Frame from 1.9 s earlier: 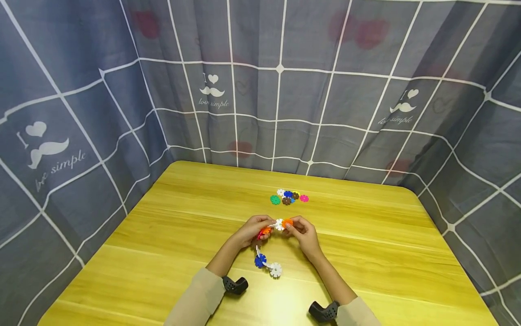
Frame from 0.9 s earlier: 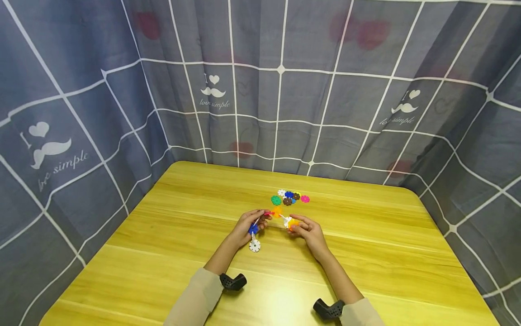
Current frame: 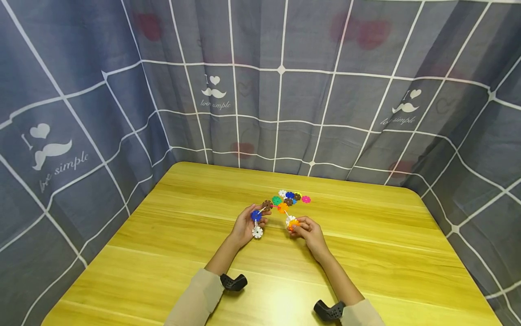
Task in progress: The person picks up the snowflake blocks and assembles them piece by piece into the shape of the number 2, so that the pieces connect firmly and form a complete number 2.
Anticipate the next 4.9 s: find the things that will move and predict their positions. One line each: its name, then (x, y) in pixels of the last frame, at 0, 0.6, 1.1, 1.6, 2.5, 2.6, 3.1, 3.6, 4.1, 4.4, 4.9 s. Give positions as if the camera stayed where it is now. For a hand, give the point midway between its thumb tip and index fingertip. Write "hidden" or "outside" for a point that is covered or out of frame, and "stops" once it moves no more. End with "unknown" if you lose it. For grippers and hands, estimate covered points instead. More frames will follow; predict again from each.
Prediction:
multicolored snowflake block chain: (280, 207) (280, 207) (280, 207) (280, 207) (269, 224) (268, 226) (264, 228) (266, 229) (265, 239) stops
left hand: (259, 207) (258, 206) (258, 207) (258, 208) (272, 219) (275, 222) (274, 224) (275, 224) (275, 231) stops
right hand: (292, 226) (293, 224) (293, 223) (295, 221) (289, 225) (287, 227) (287, 230) (288, 229) (285, 235) stops

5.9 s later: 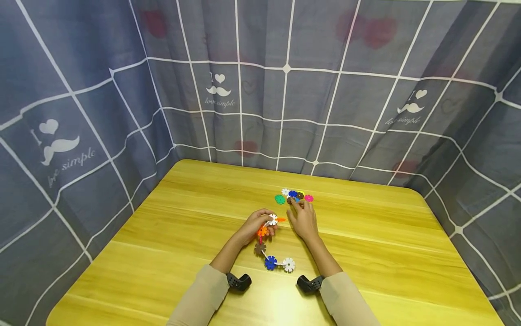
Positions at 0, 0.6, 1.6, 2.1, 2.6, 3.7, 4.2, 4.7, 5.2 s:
brown snowflake block: (291, 200) (291, 221) (286, 222) (286, 223) stops
green snowflake block: (280, 198) (280, 198) (280, 198) (280, 198) (280, 198) (287, 216) (295, 225) stops
right hand: (288, 207) (288, 219) (287, 221) (286, 223) (285, 223) (285, 216) (289, 225) stops

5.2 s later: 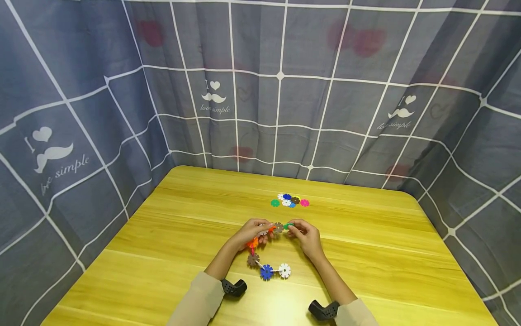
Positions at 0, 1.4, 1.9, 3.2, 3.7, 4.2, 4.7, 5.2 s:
multicolored snowflake block chain: (253, 244) (252, 249) (251, 250) (250, 252) (249, 253) (250, 253) stops
green snowflake block: (287, 226) (277, 222) (277, 223) (280, 228) stops
green snowflake block: (275, 203) (274, 204) (279, 212) (289, 226) (287, 229) (287, 227) (286, 228) (283, 228)
right hand: (288, 228) (274, 209) (278, 214) (288, 225) (286, 227) stops

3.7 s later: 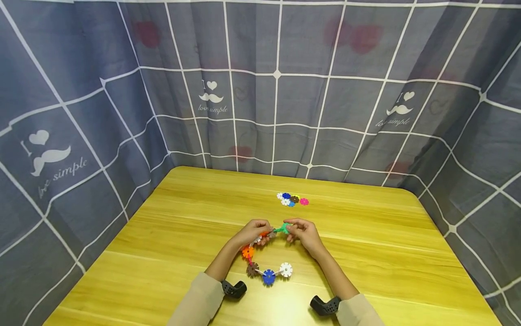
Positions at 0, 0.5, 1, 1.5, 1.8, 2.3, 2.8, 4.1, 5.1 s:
multicolored snowflake block chain: (247, 253) (249, 253) (249, 254) (248, 257) (247, 258) (245, 260) (244, 261) (241, 258) (246, 263)
pink snowflake block: (304, 201) (304, 201) (304, 201) (304, 201) (303, 201) (301, 210) (298, 216) (288, 231) (286, 224)
right hand: (285, 226) (284, 226) (284, 227) (281, 226) (294, 210) (303, 210) (299, 217) (288, 232) (285, 208)

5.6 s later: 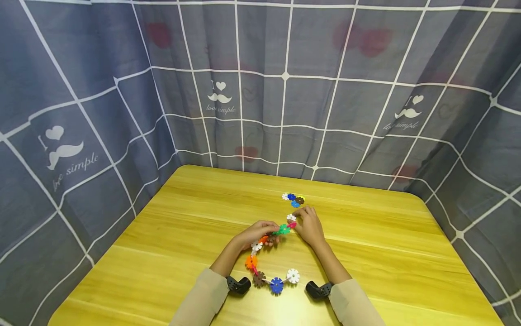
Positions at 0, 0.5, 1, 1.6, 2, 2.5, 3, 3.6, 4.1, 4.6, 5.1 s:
multicolored snowflake block chain: (252, 264) (249, 262) (248, 260) (247, 260) (246, 260) (247, 260) (248, 259) (250, 260) (251, 223) (248, 210) (250, 212)
orange snowflake block: (264, 240) (263, 239) (262, 238) (262, 238) (262, 238) (262, 238) (262, 238) (263, 239) (268, 215) (264, 213) (265, 219)
brown snowflake block: (273, 238) (271, 238) (271, 237) (271, 237) (270, 237) (271, 237) (270, 237) (271, 238) (275, 215) (268, 219) (267, 226)
green snowflake block: (278, 233) (277, 233) (277, 233) (276, 232) (276, 234) (276, 232) (276, 233) (277, 234) (281, 215) (272, 224) (270, 232)
green snowflake block: (284, 230) (283, 230) (283, 230) (283, 230) (283, 231) (283, 230) (283, 230) (284, 231) (289, 217) (275, 230) (273, 238)
pink snowflake block: (291, 225) (292, 227) (292, 227) (292, 227) (291, 227) (292, 226) (291, 227) (292, 228) (297, 218) (280, 235) (276, 245)
white snowflake block: (291, 218) (300, 222) (301, 224) (300, 226) (299, 226) (299, 226) (298, 226) (298, 227) (302, 221) (282, 242) (277, 253)
left hand: (278, 233) (277, 234) (277, 234) (276, 234) (276, 235) (276, 234) (276, 234) (277, 233) (248, 207) (241, 211) (244, 210)
right hand: (291, 220) (300, 221) (301, 222) (300, 223) (299, 224) (299, 223) (298, 225) (296, 224) (303, 220) (283, 241) (291, 215)

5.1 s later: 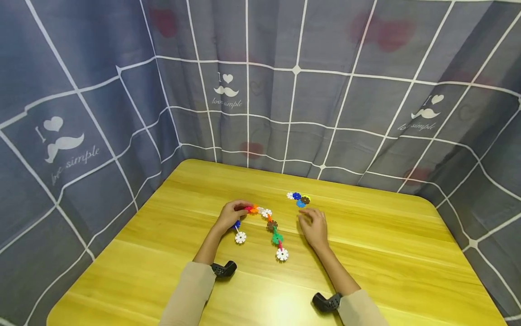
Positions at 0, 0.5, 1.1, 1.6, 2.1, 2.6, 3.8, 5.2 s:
multicolored snowflake block chain: (255, 211) (257, 211) (296, 214) (319, 223) (319, 222) (317, 209) stops
orange snowflake block: (269, 219) (271, 222) (306, 231) (324, 240) (324, 239) (319, 224) stops
brown snowflake block: (272, 226) (274, 229) (305, 239) (321, 247) (321, 246) (314, 229) stops
green snowflake block: (275, 233) (276, 236) (304, 246) (318, 254) (318, 253) (310, 234) stops
green snowflake block: (278, 239) (278, 242) (303, 252) (315, 260) (315, 259) (306, 239) stops
pink snowflake block: (280, 246) (281, 249) (301, 261) (311, 267) (311, 267) (301, 244) stops
white snowflake block: (282, 254) (282, 259) (299, 268) (306, 275) (306, 273) (296, 249) stops
bunch of assorted snowflake blocks: (300, 199) hidden hidden (344, 243) (348, 240) (343, 240) (354, 250) (354, 250)
left hand: (248, 209) (250, 209) (288, 202) (291, 200) (307, 275) (298, 252) stops
right hand: (297, 216) (286, 199) (326, 221) (337, 239) (342, 238) (336, 238) (316, 247) (306, 251)

